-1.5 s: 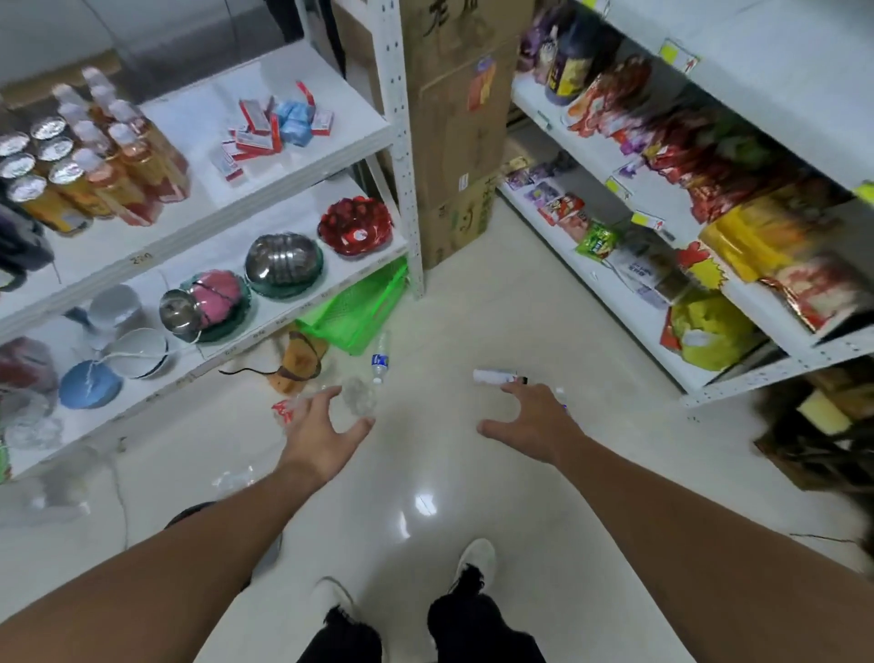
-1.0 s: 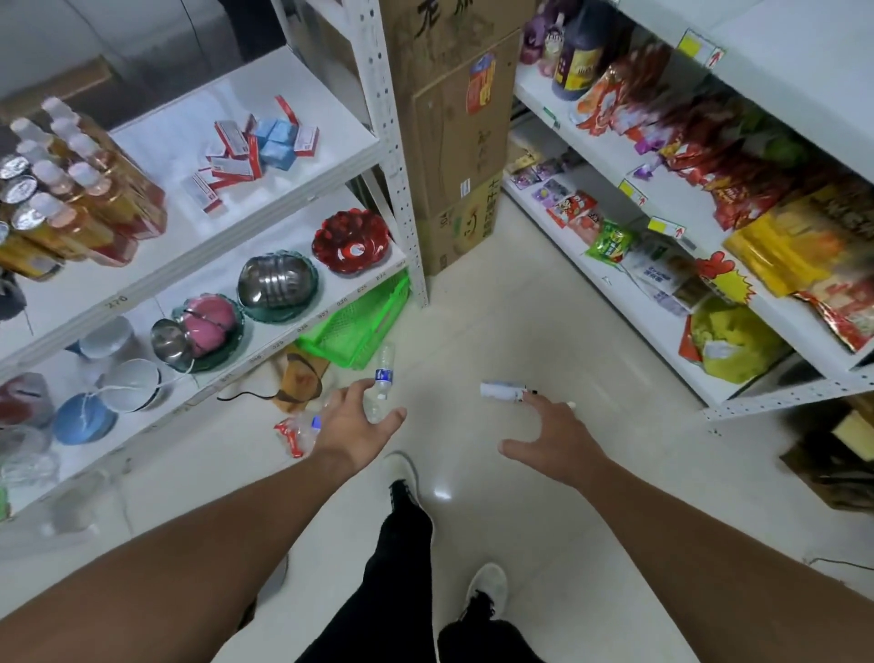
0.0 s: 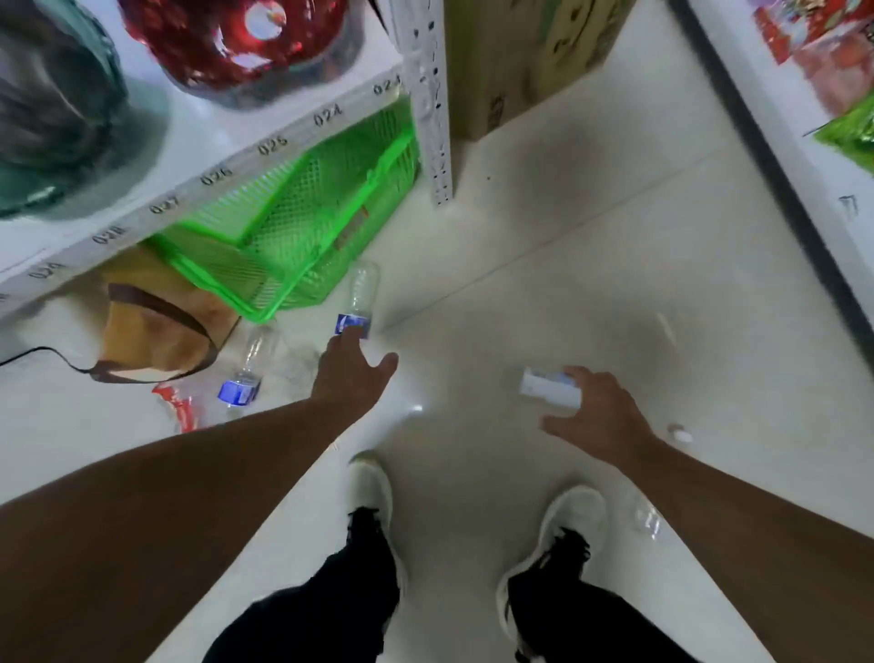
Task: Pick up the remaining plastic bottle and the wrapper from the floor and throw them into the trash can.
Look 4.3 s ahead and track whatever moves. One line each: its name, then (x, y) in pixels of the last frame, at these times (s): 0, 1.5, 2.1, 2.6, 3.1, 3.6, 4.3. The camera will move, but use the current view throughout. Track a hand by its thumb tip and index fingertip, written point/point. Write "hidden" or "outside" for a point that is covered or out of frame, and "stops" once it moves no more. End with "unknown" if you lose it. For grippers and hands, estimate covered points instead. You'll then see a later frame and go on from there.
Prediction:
clear water bottle with blue label: (356, 309) outside hidden hidden hidden outside outside
white-labeled bottle with black cap: (557, 390) (665, 647) hidden hidden hidden outside (70, 627)
left hand: (395, 360)/(363, 339) outside unknown
right hand: (535, 426)/(563, 374) outside/(501, 450) unknown

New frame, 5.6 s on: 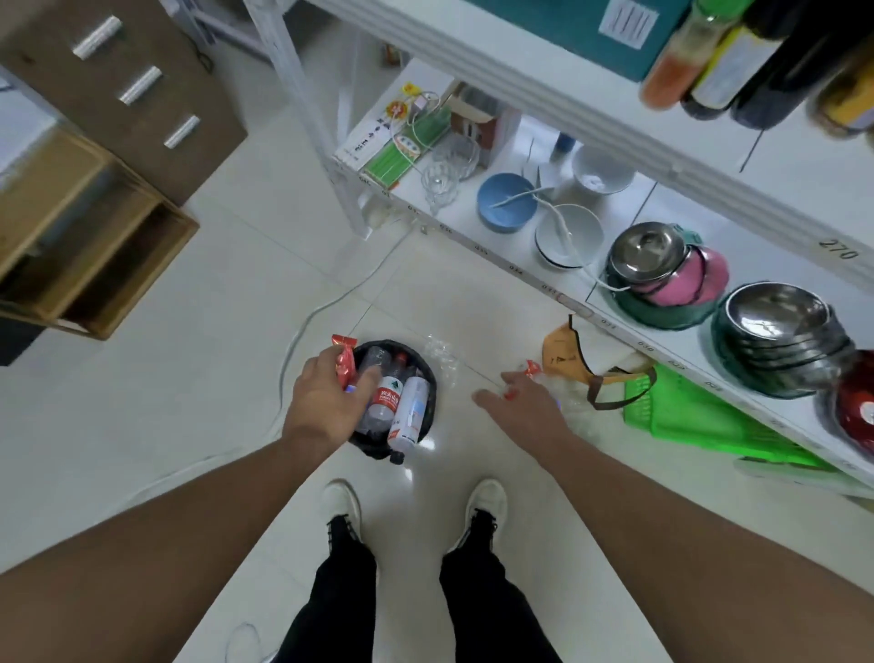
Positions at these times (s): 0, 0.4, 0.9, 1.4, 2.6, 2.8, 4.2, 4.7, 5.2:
clear water bottle with blue label: hidden hidden hidden outside outside outside (693, 624) (632, 502) (656, 521)
crumpled clear plastic bag: hidden hidden (581, 445) (581, 445) (581, 445) (581, 445) (581, 445) (588, 461) (569, 478)
left hand: (373, 366)/(343, 349) (373, 430)/(340, 374) outside/(435, 488) outside outside outside (664, 559)/(646, 515) (594, 471)/(603, 445) (576, 476)/(571, 473)
right hand: (475, 390)/(501, 375) (582, 495)/(606, 473) outside unknown

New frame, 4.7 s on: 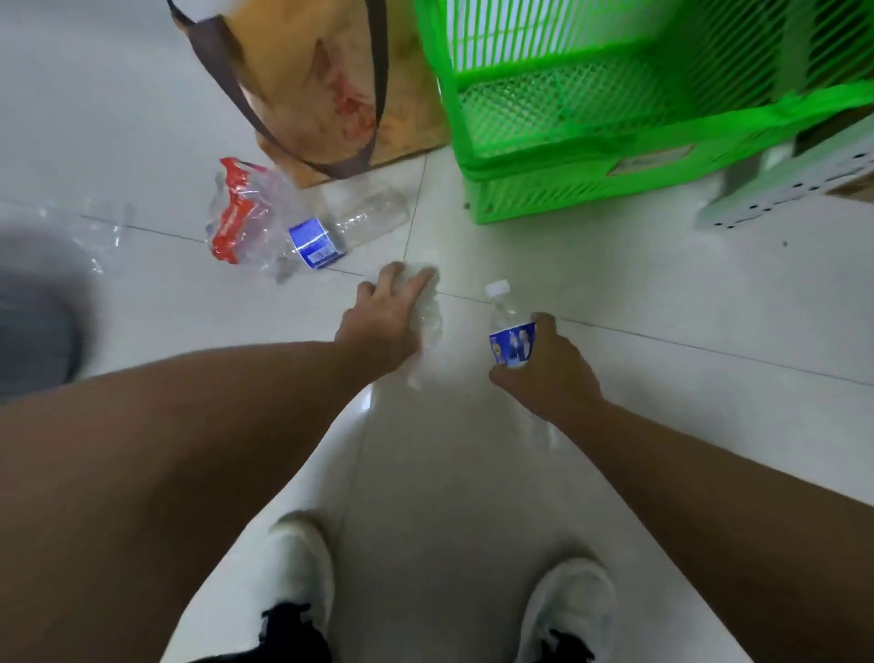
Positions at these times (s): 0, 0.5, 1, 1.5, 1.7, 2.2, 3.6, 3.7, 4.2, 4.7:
clear water bottle with blue label: (520, 364) (480, 387) hidden hidden outside outside outside stops
crumpled clear plastic bag: (422, 321) (102, 361) hidden hidden outside outside outside stops
left hand: (425, 333)/(428, 275) outside/(45, 341) unknown
right hand: (492, 369)/(529, 326) (397, 411)/(465, 316) unknown

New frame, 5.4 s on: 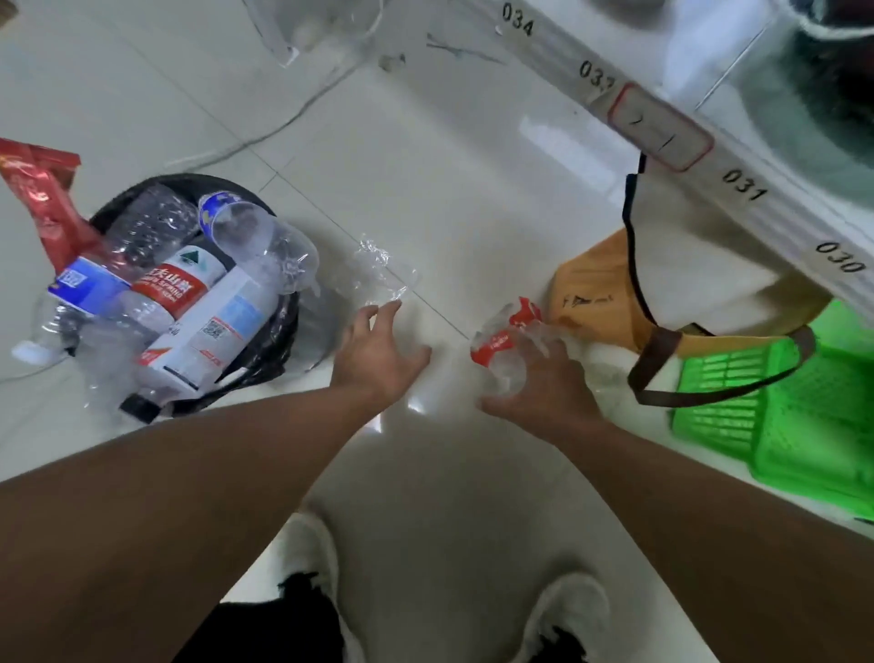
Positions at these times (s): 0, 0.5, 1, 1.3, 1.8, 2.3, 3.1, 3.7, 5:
small transparent wrapper: (378, 271) (389, 286) (343, 363) hidden hidden outside (151, 240) (62, 216) hidden
red and clear wrapper: (507, 338) (495, 325) (504, 378) hidden hidden outside (167, 281) (132, 245) (132, 245)
left hand: (428, 349)/(398, 305) (391, 312)/(389, 290) (332, 400)/(348, 370) outside unknown
right hand: (470, 399)/(510, 326) (467, 345)/(483, 324) (488, 405)/(505, 408) unknown

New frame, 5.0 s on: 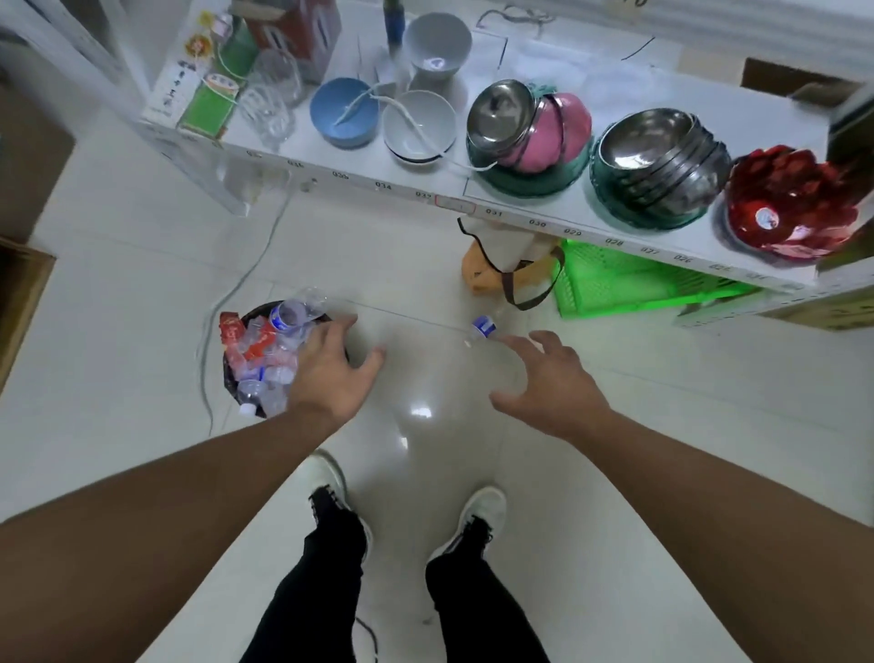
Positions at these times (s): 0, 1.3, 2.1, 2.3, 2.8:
clear water bottle with blue label: (489, 324) (493, 321) (445, 338) (378, 329) (269, 339)
left hand: (377, 345)/(351, 319) (421, 332)/(411, 318) (352, 385)/(341, 370) (269, 401)/(266, 386) (215, 402)/(209, 397)
right hand: (489, 394)/(504, 334) (496, 336)/(480, 315) (446, 362)/(447, 331) (372, 362)/(380, 324) (263, 359)/(263, 315)

